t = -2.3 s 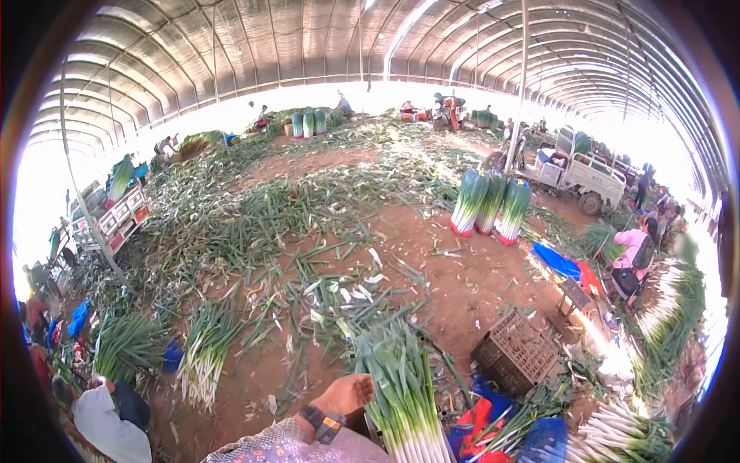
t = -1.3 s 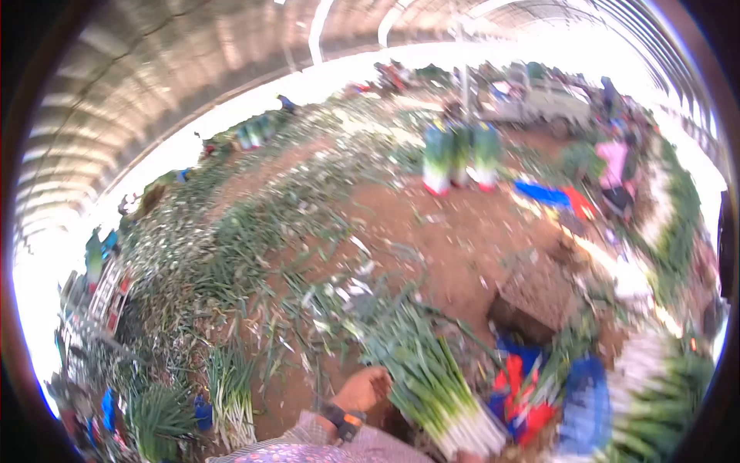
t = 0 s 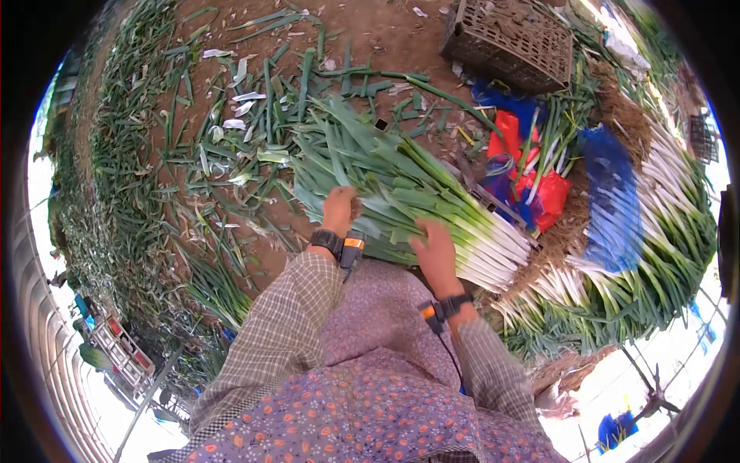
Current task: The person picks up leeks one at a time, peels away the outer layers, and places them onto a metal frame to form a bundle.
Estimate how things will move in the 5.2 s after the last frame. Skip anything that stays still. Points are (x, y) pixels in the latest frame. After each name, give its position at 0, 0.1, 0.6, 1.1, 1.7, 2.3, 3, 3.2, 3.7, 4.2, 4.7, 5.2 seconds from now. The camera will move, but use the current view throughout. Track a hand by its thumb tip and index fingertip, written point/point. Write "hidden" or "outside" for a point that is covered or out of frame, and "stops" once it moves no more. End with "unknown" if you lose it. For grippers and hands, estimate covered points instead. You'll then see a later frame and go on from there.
loose green leek leaf: hidden hidden hidden hidden hidden hidden hidden hidden (337, 221) (295, 211) hidden hidden
left hand: (351, 188)/(352, 188) (349, 192)/(350, 190) (362, 196)/(355, 195) (352, 213)/(342, 217) (469, 297)/(485, 285) (499, 342)/(514, 323) (339, 254)/(341, 251) (335, 199)/(328, 200) (334, 212)/(331, 208) (335, 231)/(337, 227) (304, 189)/(297, 171) (463, 219)/(474, 200)
right hand: (412, 242)/(418, 224) (403, 221)/(409, 201) (402, 198)/(412, 186) (460, 246)/(466, 227) (459, 402)/(465, 375) (481, 361)/(471, 321) (461, 337)/(462, 320) (447, 325)/(448, 309) (417, 244)/(420, 228) (399, 216)/(400, 211) (449, 218)/(436, 210) (491, 286)/(481, 281)

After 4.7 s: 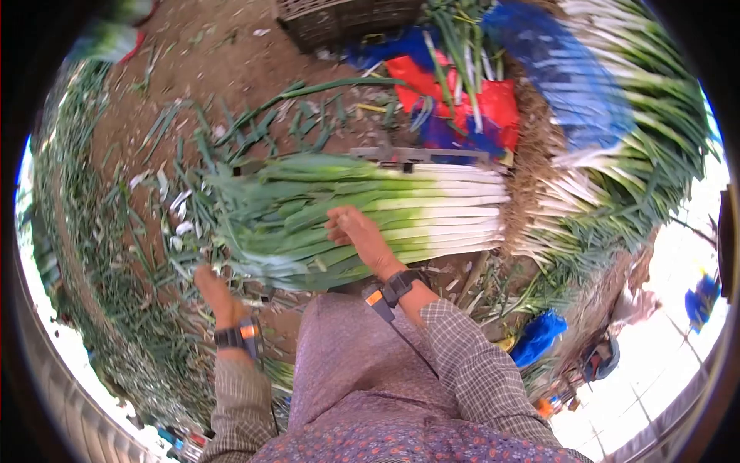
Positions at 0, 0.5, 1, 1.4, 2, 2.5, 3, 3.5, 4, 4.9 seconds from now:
left hand: (223, 267)/(211, 254) (384, 201)/(382, 174) (389, 243)/(386, 228) (396, 332)/(391, 319) unknown
right hand: (341, 218)/(332, 217) (466, 254)/(452, 253) (496, 321)/(490, 311) (459, 389)/(463, 364) (354, 420)/(365, 405) (305, 431)/(310, 425) (292, 432)/(292, 424) (288, 423)/(288, 418) (310, 433)/(310, 429) (332, 435)/(332, 430)

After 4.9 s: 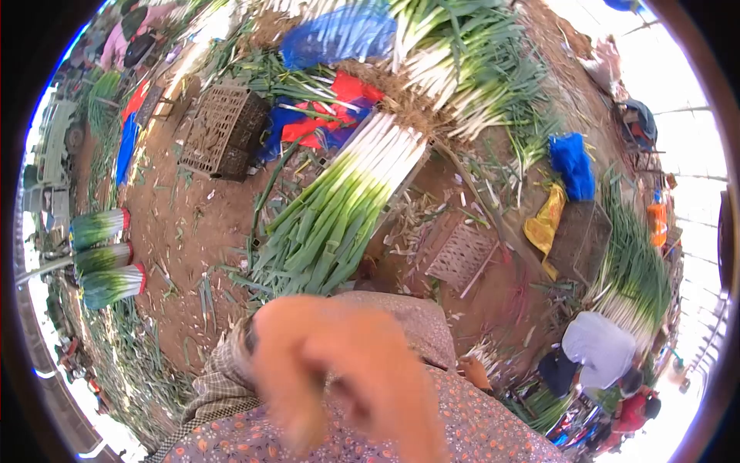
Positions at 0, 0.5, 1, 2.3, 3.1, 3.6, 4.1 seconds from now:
left hand: (308, 429)/(396, 429) (320, 279)/(320, 272) (364, 249)/(365, 245) (366, 223)/(363, 228) (323, 187)/(309, 181) stops
right hand: (460, 361)/(459, 359) (477, 292)/(475, 290) (460, 354)/(459, 352) (518, 172)/(517, 172) (359, 152)/(348, 141) (357, 148)/(348, 140) (366, 139)/(359, 136)

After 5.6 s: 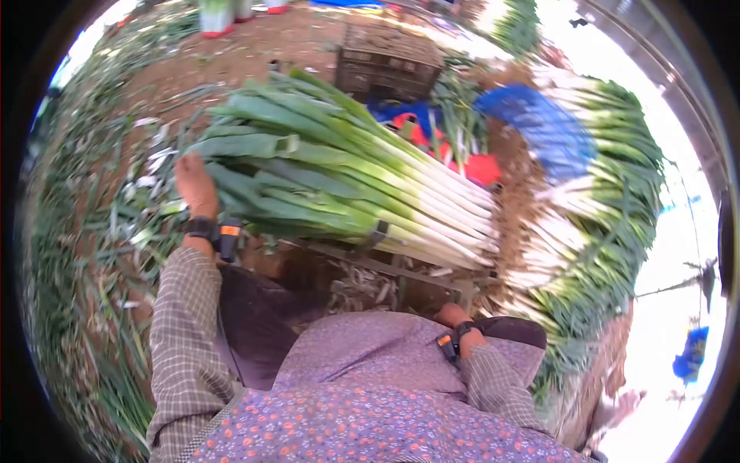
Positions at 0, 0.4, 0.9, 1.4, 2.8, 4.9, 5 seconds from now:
bundle of leeks: (347, 179) (346, 177) (320, 188) (306, 180) stops
metal bundling frame: (370, 220) (367, 206) (346, 215) (311, 200) (306, 206) stops
left hand: (194, 154)/(192, 157) (185, 137)/(195, 136) (158, 179)/(167, 190) (137, 155)/(145, 157) (310, 136)/(315, 130) unknown
right hand: (435, 319)/(441, 317) (449, 298)/(449, 299) (452, 274)/(451, 275) (435, 264)/(429, 265) (415, 179)/(412, 169) unknown

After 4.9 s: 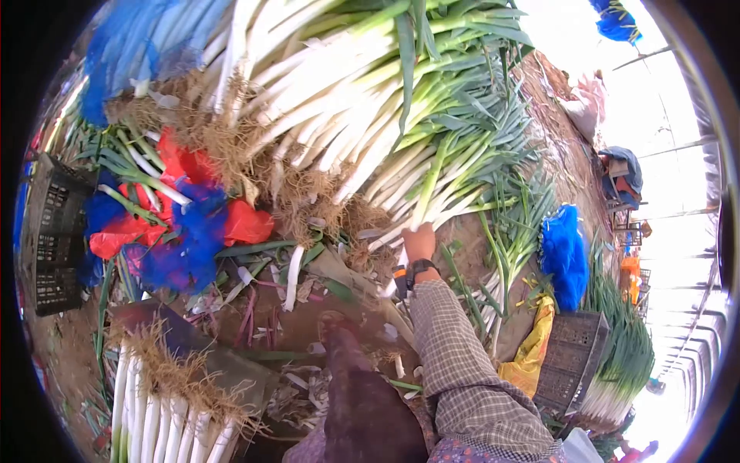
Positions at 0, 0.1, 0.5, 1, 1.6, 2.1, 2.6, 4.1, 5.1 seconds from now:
single leek: hidden hidden (547, 296) hidden outside outside outside (123, 454) hidden

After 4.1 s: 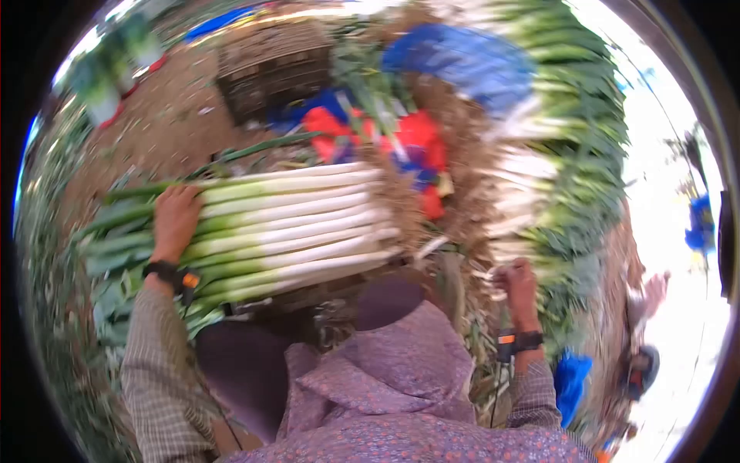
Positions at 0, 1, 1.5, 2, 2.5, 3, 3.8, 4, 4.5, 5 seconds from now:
single leek: hidden (529, 265) (531, 268) (533, 272) (598, 220) (185, 142) (202, 191) (206, 190) (204, 192) (230, 188)

